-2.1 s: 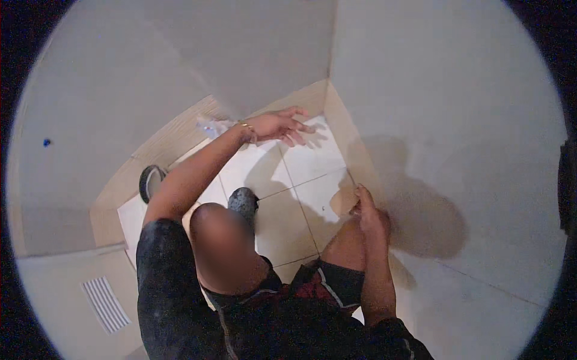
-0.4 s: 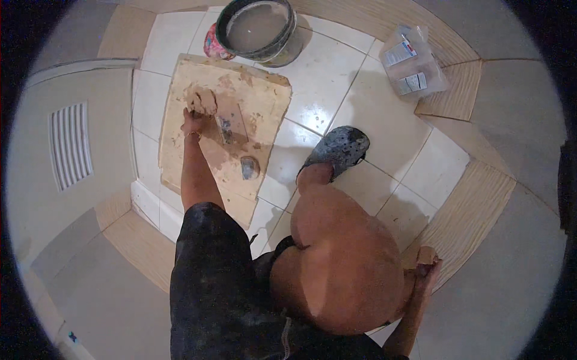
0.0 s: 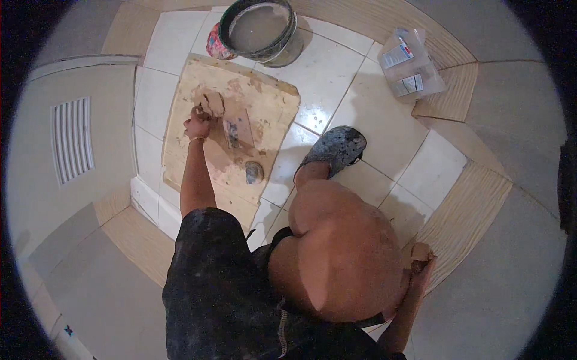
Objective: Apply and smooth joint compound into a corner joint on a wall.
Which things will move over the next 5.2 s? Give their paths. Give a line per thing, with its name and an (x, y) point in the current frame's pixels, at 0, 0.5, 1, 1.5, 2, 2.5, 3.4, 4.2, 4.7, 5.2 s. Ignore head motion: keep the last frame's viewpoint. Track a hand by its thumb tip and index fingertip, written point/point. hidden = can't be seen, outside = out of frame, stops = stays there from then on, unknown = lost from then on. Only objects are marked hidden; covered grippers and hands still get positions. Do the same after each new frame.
putty knife coated with tan compound: (420, 255) (419, 249) (422, 250) (420, 249) (421, 245) (423, 250) (418, 244) (419, 244) (428, 251) (425, 217)
left hand: (209, 117)/(197, 107) (222, 124)/(203, 114) (224, 131)/(208, 118) (225, 124)/(204, 116) (224, 133)/(203, 125) (230, 137)/(217, 121) (213, 135)/(199, 133) (225, 136)/(216, 129) (236, 144)/(231, 139) (165, 71)/(190, 65)
right hand: (435, 257)/(425, 250) (431, 251)/(423, 244) (436, 251)/(427, 245) (435, 250)/(426, 242) (436, 249)/(427, 240) (437, 254)/(430, 245) (435, 248)/(423, 242) (434, 247)/(426, 243) (443, 261)/(432, 248) (436, 222)/(427, 214)

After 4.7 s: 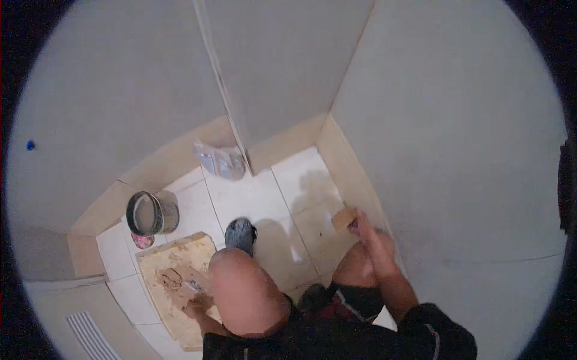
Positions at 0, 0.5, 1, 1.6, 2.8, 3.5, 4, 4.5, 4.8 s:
putty knife coated with tan compound: (344, 220) (320, 210) hidden hidden (349, 201) (346, 201) (352, 200) (365, 200) (370, 207)
left hand: (196, 298)/(191, 299) (111, 267)/(119, 259) (291, 172)/(301, 179) (347, 214)/(334, 196) (353, 207)/(363, 189) (349, 210)/(365, 193) (352, 211)/(366, 192) (371, 210)/(379, 187) (356, 207)/(360, 182)
right hand: (358, 209)/(350, 214) (331, 201)/(320, 207) (335, 187)/(323, 192) (342, 189)/(329, 193) (361, 194)/(346, 197) (359, 195)/(344, 199) (364, 195)/(348, 199) (386, 215)/(371, 214) (388, 220)/(370, 233)

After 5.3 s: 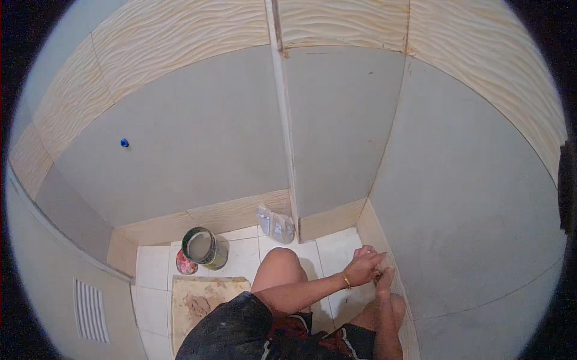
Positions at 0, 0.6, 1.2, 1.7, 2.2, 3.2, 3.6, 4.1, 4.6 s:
putty knife coated with tan compound: (383, 265) (383, 266) (379, 264) (390, 266) (382, 270) (388, 273) (376, 273) (363, 297) (362, 324)
left hand: (379, 272)/(385, 255) (381, 272)/(384, 255) (379, 272)/(381, 255) (377, 270)/(384, 255) (372, 260)/(374, 250) (363, 246)/(365, 240) (356, 232)/(360, 227) (366, 217)/(373, 208) (364, 214)/(364, 205)
right hand: (385, 278)/(383, 283) (391, 267)/(381, 262) (388, 266)/(388, 264) (390, 271)/(396, 263) (394, 263)/(387, 263) (391, 268)/(380, 270) (394, 271)/(385, 273) (381, 288)/(372, 287) (376, 322)/(373, 318)

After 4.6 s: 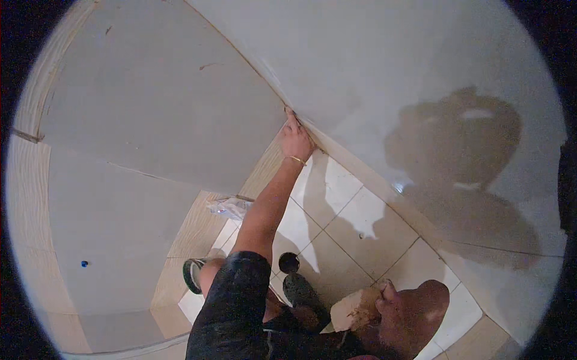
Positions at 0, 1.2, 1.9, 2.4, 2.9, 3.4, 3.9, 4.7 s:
putty knife coated with tan compound: (357, 310) (367, 305) (379, 233) (376, 230) (378, 224) (389, 223) (384, 199) (357, 175)
left hand: (305, 134)/(298, 123) (295, 129)/(290, 126) (293, 101)/(298, 96) (294, 118)/(293, 117) (294, 122)/(295, 117) (299, 115)/(300, 112) (289, 167)/(285, 153) (337, 202)/(314, 165)
right hand: (375, 302)/(375, 288) (387, 291)/(377, 285) (396, 218)/(387, 219) (390, 213)/(381, 218) (398, 208)/(388, 214) (407, 208)/(398, 217) (399, 187)/(386, 197) (370, 175)/(374, 163)

